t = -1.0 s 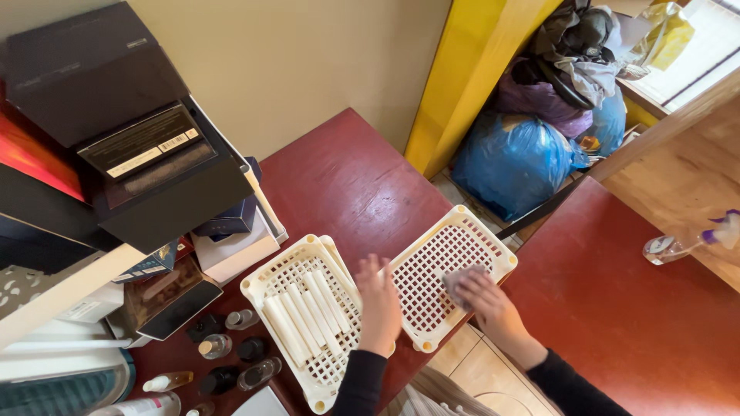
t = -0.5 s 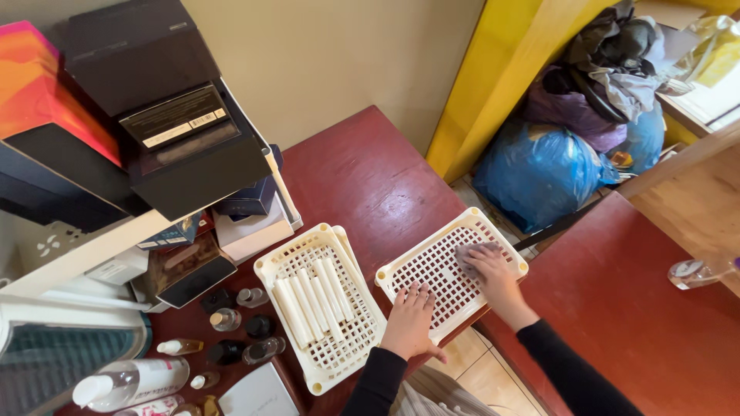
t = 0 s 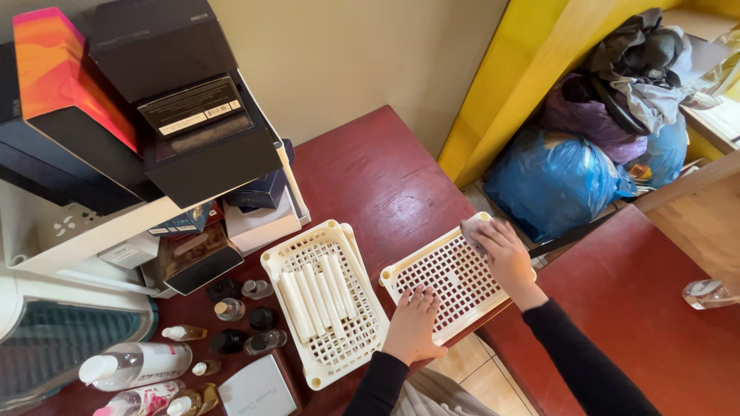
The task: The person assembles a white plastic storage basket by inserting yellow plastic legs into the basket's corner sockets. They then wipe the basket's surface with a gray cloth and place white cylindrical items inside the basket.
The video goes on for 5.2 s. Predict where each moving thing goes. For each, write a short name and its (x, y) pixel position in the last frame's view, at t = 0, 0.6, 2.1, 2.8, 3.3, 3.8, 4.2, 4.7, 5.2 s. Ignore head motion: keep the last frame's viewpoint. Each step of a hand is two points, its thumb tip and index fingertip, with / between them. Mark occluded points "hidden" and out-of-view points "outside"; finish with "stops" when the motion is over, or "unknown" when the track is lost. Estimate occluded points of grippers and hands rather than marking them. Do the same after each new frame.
gray cloth: (475, 235) (516, 263) (319, 244) stops
white cylindrical plastic leg: hidden hidden (328, 280) (393, 257) (393, 265) stops
left hand: (443, 349)/(435, 296) (444, 349)/(432, 297) (330, 285)/(309, 254) (393, 261)/(392, 240) (401, 269)/(400, 252) (400, 270)/(387, 260) (400, 268)/(387, 258) (403, 273)/(390, 263) (397, 269)/(392, 261)
right hand: (490, 248)/(476, 233) (525, 279)/(511, 268) (355, 278)/(353, 266) (397, 272)/(396, 260) (397, 277)/(392, 260) (395, 278)/(394, 262) (396, 277)/(394, 264) (397, 278)/(395, 267) (389, 279)/(387, 264)

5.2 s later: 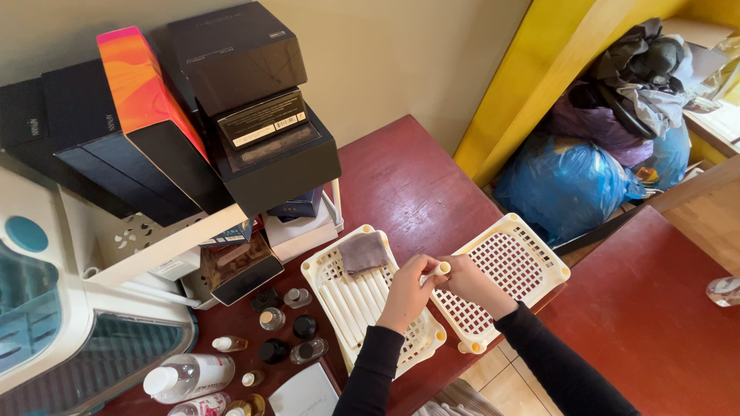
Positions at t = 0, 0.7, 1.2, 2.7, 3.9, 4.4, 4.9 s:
left hand: (445, 275)/(438, 267) (439, 273)/(437, 259) (446, 278)/(435, 255) (441, 272)/(438, 260) (461, 263)/(453, 273) (456, 253)/(449, 268) (406, 260)/(409, 243)
right hand: (431, 285)/(427, 270) (426, 305)/(431, 270) (431, 306)/(431, 283) (433, 309)/(431, 281) (433, 309)/(429, 288) (426, 306)/(425, 281) (425, 298)/(433, 271)

